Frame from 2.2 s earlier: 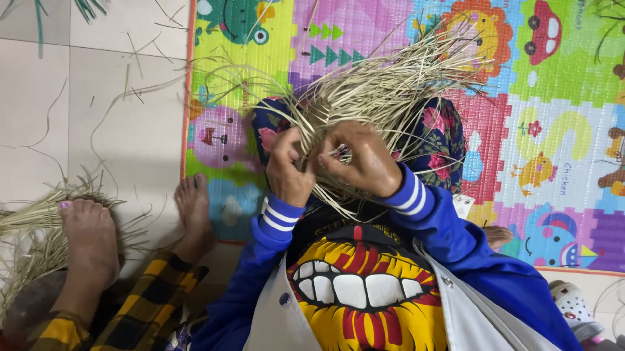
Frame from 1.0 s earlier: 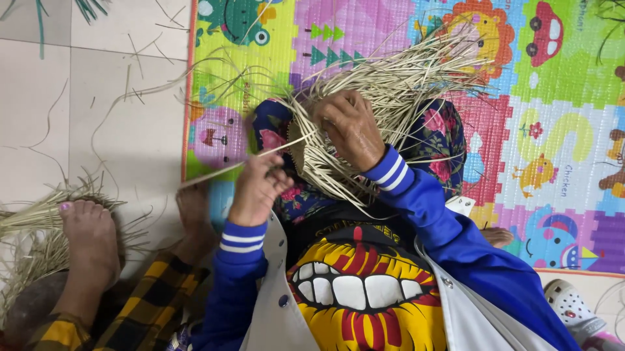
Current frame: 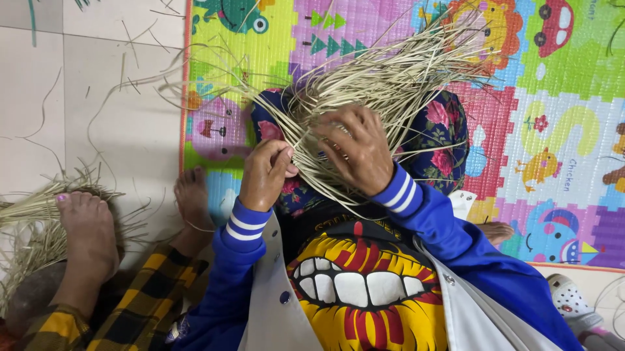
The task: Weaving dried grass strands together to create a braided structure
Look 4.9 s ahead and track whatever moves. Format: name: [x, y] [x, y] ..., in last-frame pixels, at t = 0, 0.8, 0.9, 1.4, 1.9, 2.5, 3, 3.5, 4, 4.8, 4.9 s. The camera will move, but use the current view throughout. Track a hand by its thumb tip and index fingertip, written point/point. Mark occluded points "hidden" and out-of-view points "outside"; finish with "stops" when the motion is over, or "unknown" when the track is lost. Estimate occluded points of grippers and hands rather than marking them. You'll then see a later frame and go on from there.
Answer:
partly woven dried grass piece with long loose strands: [340, 105] [327, 106] [326, 104] [317, 109] [318, 106] [330, 116] [330, 114] [335, 112] [346, 111] [369, 106] [368, 104]
left hand: [290, 149]/[293, 149] [265, 132]/[270, 136] [266, 133]/[270, 136] [255, 123]/[260, 125] [255, 132]/[260, 135] [293, 160]/[294, 162] [292, 155]/[299, 152] [307, 150]/[307, 155] [316, 151]/[318, 157] [318, 146]/[318, 143] [317, 145]/[317, 142]
right hand: [317, 142]/[313, 131] [298, 188]/[316, 135] [290, 211]/[302, 160] [303, 200]/[286, 172] [334, 161]/[334, 131] [311, 175]/[306, 150] [309, 173]/[307, 170] [321, 171]/[310, 168] [326, 169]/[335, 166] [336, 140]/[352, 140] [326, 147]/[333, 136]

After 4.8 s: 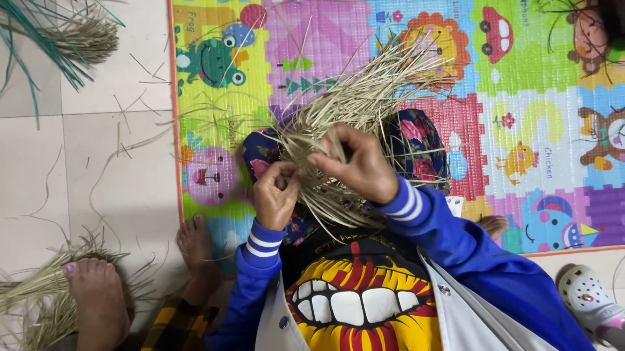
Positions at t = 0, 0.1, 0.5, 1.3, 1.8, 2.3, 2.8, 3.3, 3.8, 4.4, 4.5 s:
partly woven dried grass piece with long loose strands: [337, 129] [337, 127] [324, 133] [320, 137] [308, 139] [314, 133] [315, 136] stops
left hand: [299, 172]/[299, 169] [298, 171]/[298, 168] [295, 169]/[295, 166] [295, 170]/[294, 172] [291, 167]/[286, 170] [290, 170]/[292, 168] [288, 164]/[291, 173] [294, 170]/[290, 181] [292, 169]/[289, 174] [289, 163]/[283, 186] [294, 164]/[287, 183]
right hand: [310, 164]/[324, 162] [306, 172]/[311, 161] [301, 180]/[303, 173] [308, 184]/[311, 180] [292, 153]/[301, 154] [289, 170]/[296, 162] [312, 183]/[312, 175] [305, 177]/[308, 176] [292, 159]/[299, 143] [321, 166]/[322, 156] [317, 174]/[322, 167]

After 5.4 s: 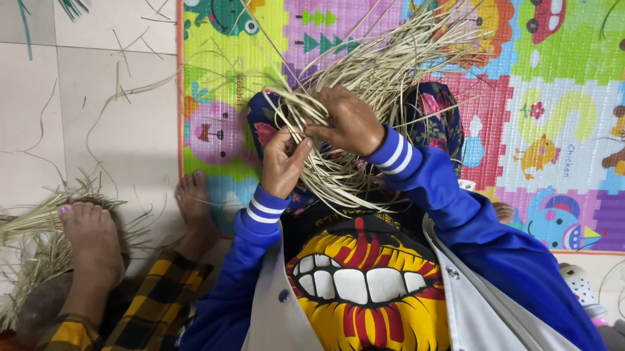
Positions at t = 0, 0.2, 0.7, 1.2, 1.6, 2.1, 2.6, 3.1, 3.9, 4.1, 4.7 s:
left hand: [313, 138]/[311, 136] [317, 141]/[316, 135] [313, 137]/[314, 140] [314, 134]/[314, 137] [322, 136]/[314, 138] [304, 123]/[301, 125] [311, 120]/[300, 119] [115, 81]/[120, 82] [296, 137]/[293, 134] [295, 135]/[292, 131] [301, 137]/[299, 138]
right hand: [308, 130]/[317, 117] [306, 119]/[312, 110] [336, 142]/[332, 126] [327, 147]/[337, 141] [322, 129]/[327, 129] [360, 156]/[422, 51] [314, 171]/[326, 157] [322, 165]/[330, 164] [321, 160]/[326, 159] [322, 159]/[328, 160] [309, 170]/[314, 120]

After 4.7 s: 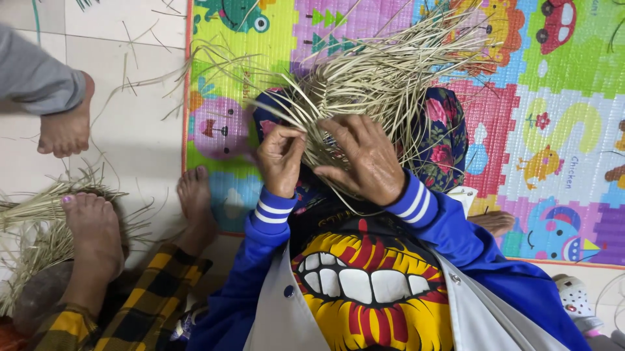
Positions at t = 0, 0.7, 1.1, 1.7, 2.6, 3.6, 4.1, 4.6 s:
left hand: [307, 136]/[305, 136] [303, 132]/[292, 119] [287, 120]/[265, 109] [318, 133]/[318, 136] [323, 138]/[308, 130] [312, 120]/[311, 121] [305, 125]/[307, 134] [111, 157]/[114, 156]
right hand: [314, 168]/[322, 119] [317, 166]/[321, 169] [404, 191]/[406, 195] [344, 133]/[338, 126] [331, 128]/[327, 122] [319, 135]/[328, 135] stops

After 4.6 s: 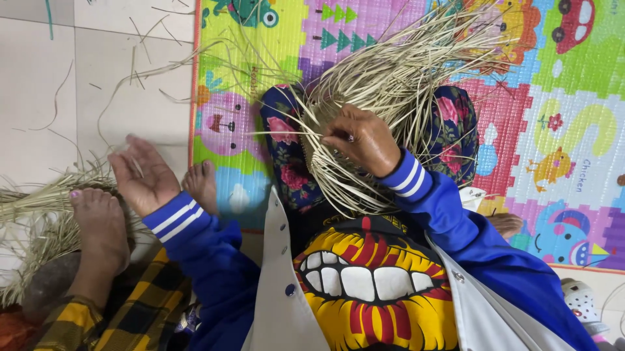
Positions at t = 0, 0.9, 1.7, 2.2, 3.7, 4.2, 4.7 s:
partly woven dried grass piece with long loose strands: [344, 105] [350, 104] [348, 106] [352, 107] stops
left hand: [117, 153]/[120, 153] [310, 152]/[302, 149] [301, 145]/[303, 147] [317, 156]/[320, 154] [325, 150]/[328, 149] [333, 147]/[333, 148] [323, 137]/[324, 139]
right hand: [325, 138]/[331, 135] [321, 153]/[329, 139] [343, 171]/[350, 164] [345, 153]/[341, 143] [332, 160]/[340, 160] [339, 151]/[344, 155] [334, 138]/[338, 126]

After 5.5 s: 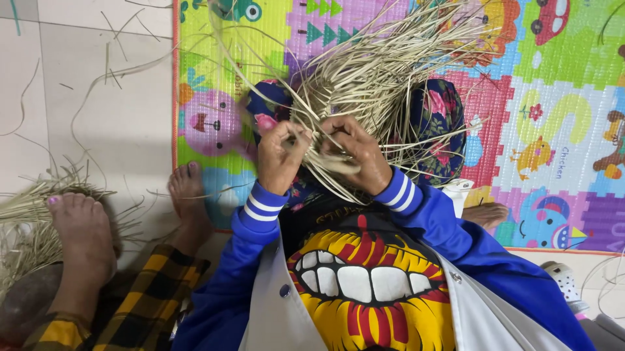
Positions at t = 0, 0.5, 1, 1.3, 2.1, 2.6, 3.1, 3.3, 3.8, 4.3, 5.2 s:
left hand: [312, 134]/[310, 136] [318, 139]/[318, 141] [326, 143]/[324, 141] [325, 140]/[320, 138] [327, 140]/[322, 149] [326, 138]/[321, 137] [320, 135]/[317, 130] [317, 129]/[318, 132] [317, 132]/[315, 139] [316, 128]/[313, 140] [321, 136]/[318, 134]
right hand: [318, 150]/[323, 148] [332, 153]/[336, 147] [330, 132]/[332, 134] [333, 123]/[344, 110] [336, 155]/[344, 152] [343, 130]/[353, 124] [324, 147]/[327, 138] [323, 146]/[325, 135] [340, 150]/[340, 139] [334, 142]/[335, 137] [313, 113]/[324, 110]

